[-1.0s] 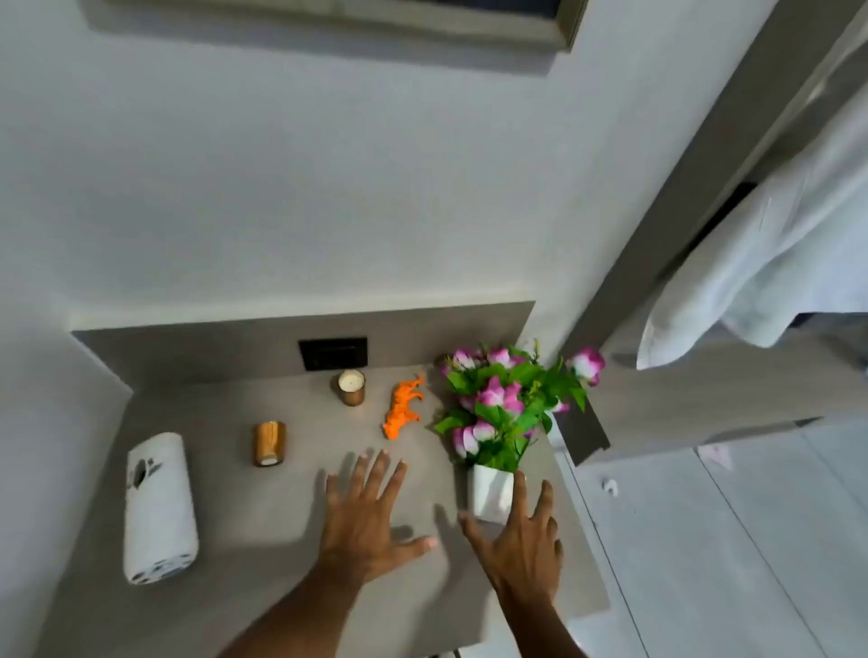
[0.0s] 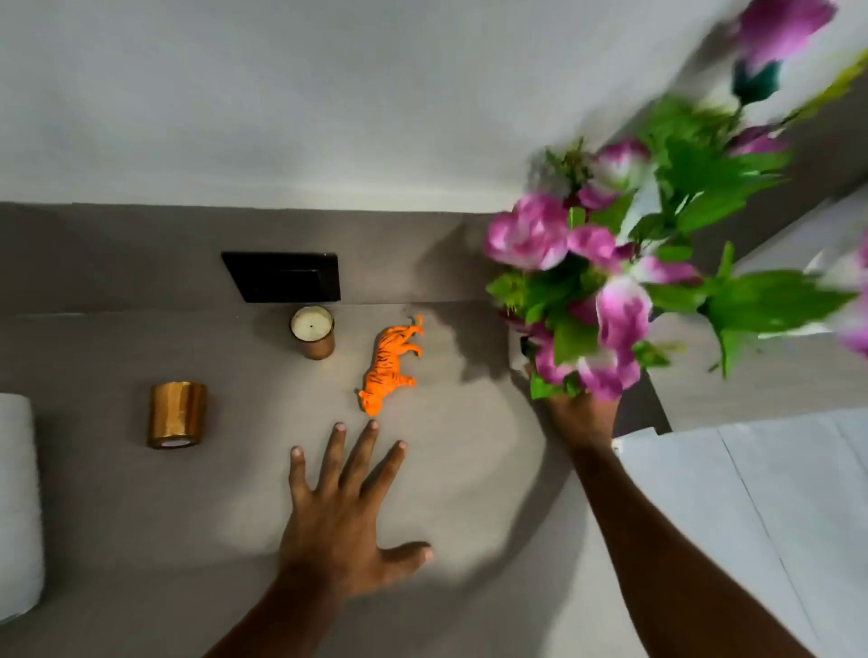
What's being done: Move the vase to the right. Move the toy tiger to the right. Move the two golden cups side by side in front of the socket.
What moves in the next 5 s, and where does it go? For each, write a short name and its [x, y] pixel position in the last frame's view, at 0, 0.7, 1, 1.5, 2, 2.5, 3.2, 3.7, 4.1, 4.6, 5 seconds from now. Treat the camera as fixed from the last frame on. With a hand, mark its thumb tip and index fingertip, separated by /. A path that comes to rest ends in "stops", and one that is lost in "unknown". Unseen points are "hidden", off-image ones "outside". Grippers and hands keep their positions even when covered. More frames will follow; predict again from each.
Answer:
white vase with pink flowers: [597, 292] [581, 277] stops
orange toy tiger: [387, 366] [387, 366] [387, 366] [385, 358] [454, 341] [438, 329] [449, 340] stops
golden candle cup: [313, 332] [313, 332] [313, 332] [313, 332] [313, 332] [313, 332] [314, 328] [342, 319] stops
golden candle cup: [176, 414] [176, 414] [176, 414] [176, 414] [176, 414] [176, 414] [176, 412] [225, 335] [237, 327] stops
white cylinder with lotus design: [16, 505] [16, 505] [16, 505] [16, 505] [16, 505] [16, 505] [16, 505] [16, 505] [16, 505] outside outside
left hand: [430, 554]/[400, 448] [418, 544]/[391, 449] [364, 537]/[344, 451] [366, 532]/[335, 440] [367, 532]/[334, 440] [366, 536]/[336, 443] [202, 419]/[135, 402] [245, 345]/[200, 328] [179, 363]/[69, 334] [27, 419]/outside outside
right hand: [532, 382]/[551, 369] [458, 424]/[463, 420] [452, 420]/[456, 417] [352, 346]/[402, 345] [442, 313]/[439, 343] [418, 345]/[441, 339] [280, 347]/[328, 313] [314, 328]/[355, 307] [251, 414]/[310, 355] [153, 460]/[181, 382] [150, 461]/[180, 383]

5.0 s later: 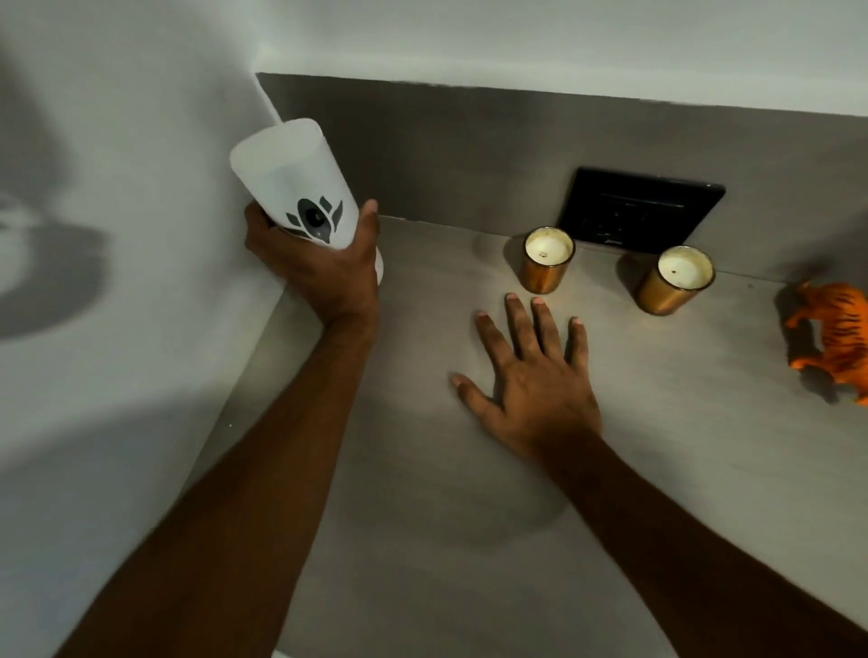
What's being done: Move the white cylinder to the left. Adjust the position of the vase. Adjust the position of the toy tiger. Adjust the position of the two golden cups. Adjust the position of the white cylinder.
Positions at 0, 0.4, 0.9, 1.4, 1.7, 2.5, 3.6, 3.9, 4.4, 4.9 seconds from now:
orange toy tiger: [841, 336] [841, 336] [841, 336] [841, 336] [841, 336] [855, 341] outside outside outside hidden
golden candle cup: [674, 279] [674, 279] [674, 279] [674, 279] [674, 279] [674, 279] [693, 274] [701, 262] [693, 263] [693, 263]
golden candle cup: [545, 259] [545, 259] [545, 259] [545, 259] [545, 259] [545, 259] [534, 250] [540, 238] stops
white cylinder with lotus design: [309, 204] [311, 207] [311, 207] [311, 207] [311, 207] [311, 207] [311, 207] [311, 207] [311, 207] [306, 161]
left hand: [379, 202]/[270, 199] [453, 365]/[395, 353] outside outside outside [771, 514]/[740, 392] [557, 266]/[523, 251] [557, 254]/[528, 251] [389, 300]/[292, 286] [367, 219]/[284, 211]
right hand: [453, 372]/[481, 305] [548, 392]/[548, 386] outside outside outside [848, 357]/[851, 355] [655, 282]/[710, 269] [660, 273]/[723, 251] [406, 348]/[429, 293] [391, 333]/[425, 277]

